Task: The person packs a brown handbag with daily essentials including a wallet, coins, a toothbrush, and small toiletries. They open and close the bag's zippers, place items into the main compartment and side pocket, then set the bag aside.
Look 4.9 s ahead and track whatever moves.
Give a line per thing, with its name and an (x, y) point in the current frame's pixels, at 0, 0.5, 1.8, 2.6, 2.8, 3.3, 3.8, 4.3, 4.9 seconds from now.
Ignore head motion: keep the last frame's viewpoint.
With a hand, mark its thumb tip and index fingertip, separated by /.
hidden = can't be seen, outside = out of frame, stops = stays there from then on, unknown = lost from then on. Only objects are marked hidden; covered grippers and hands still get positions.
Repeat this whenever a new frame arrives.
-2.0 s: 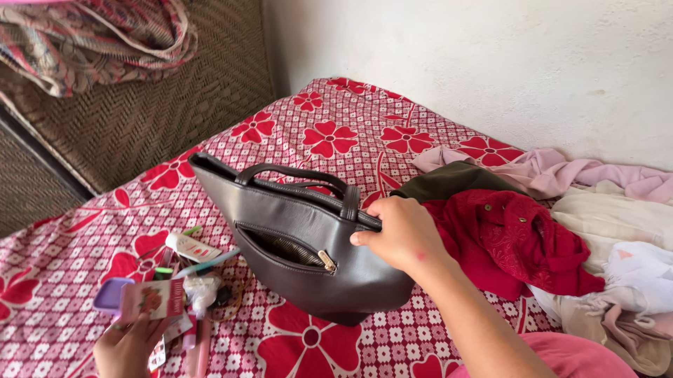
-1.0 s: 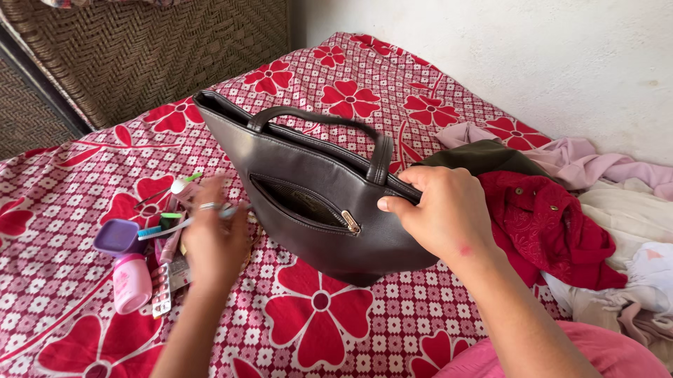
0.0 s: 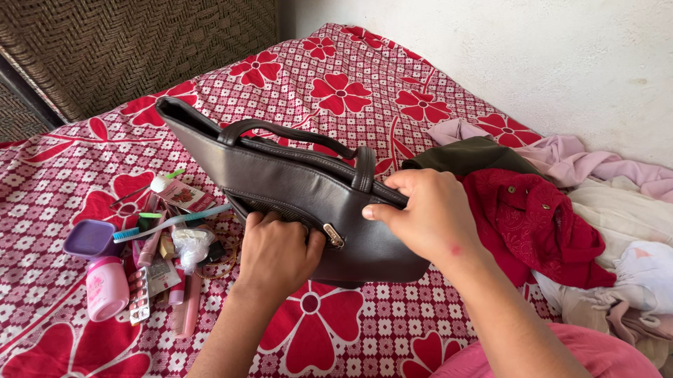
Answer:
green Little Flower sachet: hidden hidden (167, 208) (118, 264) (120, 263) (129, 265) stops
left hand: (319, 233)/(296, 253) (319, 231)/(299, 231) (147, 206)/(144, 202) (106, 269)/(65, 244) (116, 265)/(58, 236) (225, 225)/(205, 186) (279, 219)/(260, 231) (291, 242)/(276, 245) (306, 243)/(294, 233)
right hand: (368, 215)/(381, 197) (369, 211)/(385, 188) (372, 210)/(390, 185) (373, 210)/(388, 193) (373, 211)/(388, 194) (372, 212)/(387, 196) (365, 214)/(381, 193) (359, 218)/(375, 195) (357, 227)/(369, 204)

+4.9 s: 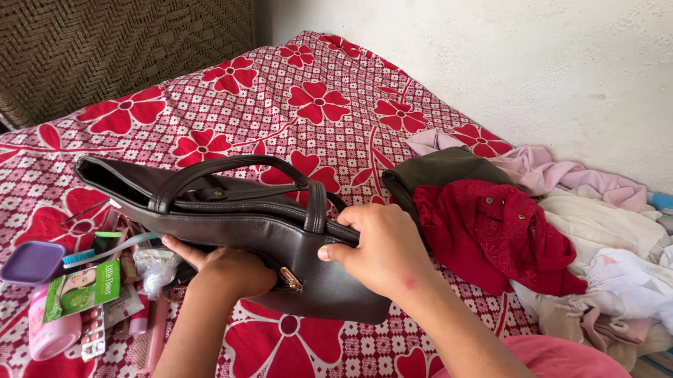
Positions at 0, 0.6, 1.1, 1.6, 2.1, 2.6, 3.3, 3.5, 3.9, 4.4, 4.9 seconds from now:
dark brown leather handbag: (254, 242) (255, 244) (256, 242) (258, 237) (271, 239) (291, 229) (291, 227) (286, 228) (284, 233) stops
small blue plastic case: hidden hidden hidden hidden hidden hidden (285, 255) (281, 259) (208, 244) (125, 250) (130, 273)
left hand: (274, 269)/(262, 256) (277, 267)/(254, 257) (264, 276)/(255, 277) (265, 272)/(266, 274) (279, 271)/(270, 275) (294, 263)/(264, 271) (291, 261)/(281, 247) (267, 264)/(268, 258) (191, 264)/(186, 249) (111, 265)/(101, 255) (102, 253)/(78, 247)
right hand: (325, 257)/(338, 231) (321, 258)/(337, 228) (325, 255)/(342, 228) (329, 250)/(345, 234) (332, 248)/(350, 223) (354, 235)/(371, 209) (354, 233)/(369, 210) (352, 233)/(370, 208) (356, 233)/(371, 213) (358, 233)/(370, 216) (355, 236)/(367, 220)

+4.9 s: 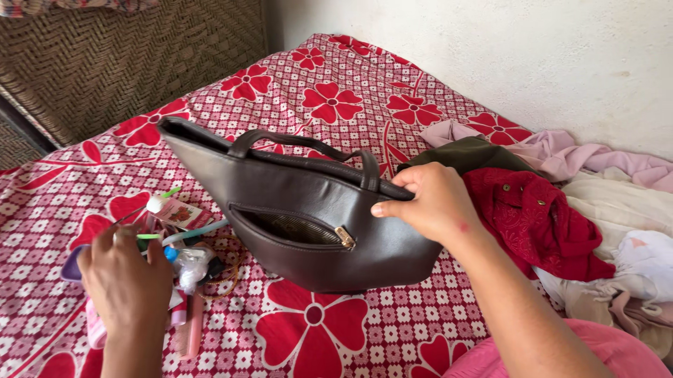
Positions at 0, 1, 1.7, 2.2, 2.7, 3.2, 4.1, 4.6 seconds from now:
dark brown leather handbag: (309, 215) (305, 217) (300, 221) (299, 225) (300, 226) (303, 222) (313, 220) (313, 219)
silver coin: hidden hidden hidden hidden hidden hidden (197, 246) (157, 279)
left hand: (153, 238)/(134, 233) (322, 252)/(303, 276) (325, 260)/(307, 273) (331, 251)/(310, 258) (333, 255)/(319, 259) (313, 264)/(330, 254) (195, 251)/(195, 235) (163, 278)/(164, 292)
right hand: (378, 213)/(389, 199) (369, 223)/(382, 207) (367, 228)/(382, 211) (366, 229)/(379, 211) (366, 228)/(382, 202) (371, 224)/(384, 210) (378, 214)/(389, 197) (381, 213)/(394, 193)

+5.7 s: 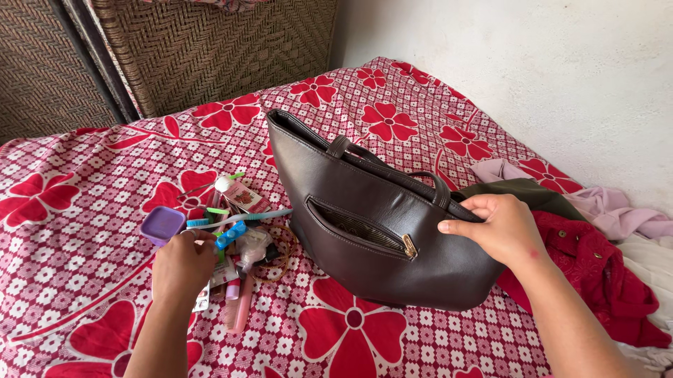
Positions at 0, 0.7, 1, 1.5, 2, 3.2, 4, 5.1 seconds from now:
silver coin: (207, 243) (203, 247) (211, 249) (227, 253) (227, 253) (227, 253) hidden hidden
silver coin: hidden hidden hidden hidden hidden hidden (342, 229) (237, 250)
left hand: (209, 245)/(211, 240) (209, 249)/(203, 239) (246, 224)/(242, 218) (359, 233)/(348, 232) (365, 245)/(356, 242) (374, 251)/(366, 254) (337, 233)/(346, 224) (237, 251)/(230, 243)
right hand: (443, 229)/(454, 218) (441, 227)/(452, 215) (439, 227)/(451, 213) (436, 225)/(451, 212) (438, 226)/(451, 212) (436, 230)/(450, 204) (443, 224)/(453, 210) (442, 225)/(451, 213)

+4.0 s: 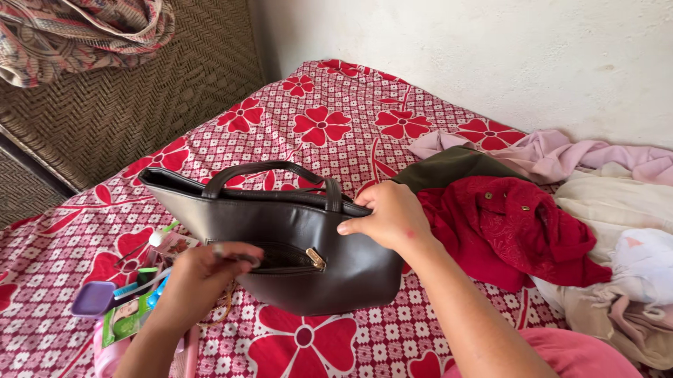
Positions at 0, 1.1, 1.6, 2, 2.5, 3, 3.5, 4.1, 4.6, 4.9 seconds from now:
green Little Flower sachet: (126, 318) (126, 318) (107, 322) (116, 335) (168, 352) stops
silver coin: (250, 260) (169, 304) (185, 311) (191, 312) (193, 332) stops
left hand: (247, 266)/(257, 253) (170, 304)/(164, 298) (187, 314)/(181, 305) (178, 311)/(183, 295) (181, 272)/(177, 265) (304, 249)/(292, 265) (312, 252)/(295, 254) (265, 239)/(293, 231) (267, 233)/(300, 233) (304, 259)/(303, 262)

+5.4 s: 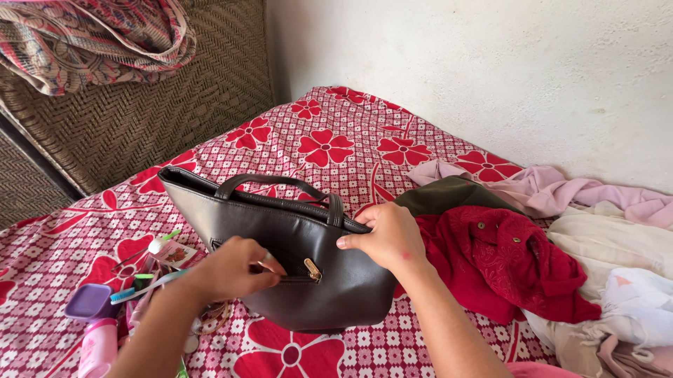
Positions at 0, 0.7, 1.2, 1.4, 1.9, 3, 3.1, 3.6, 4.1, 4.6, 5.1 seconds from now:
left hand: (278, 279)/(285, 274) (185, 310)/(183, 295) (200, 293)/(202, 278) (265, 265)/(263, 264) (303, 261)/(291, 261) (291, 283)/(279, 289) (293, 282)/(285, 287) (295, 274)/(277, 279) (221, 272)/(219, 269) (176, 313)/(177, 315) (195, 305)/(194, 300)
right hand: (342, 247)/(354, 233) (340, 245)/(351, 230) (339, 247)/(351, 232) (338, 247)/(352, 231) (338, 245)/(351, 225) (338, 248)/(350, 231) (338, 248)/(350, 231) (340, 244)/(351, 228) (336, 238)/(337, 206) (338, 247)/(305, 217) (335, 249)/(304, 221)

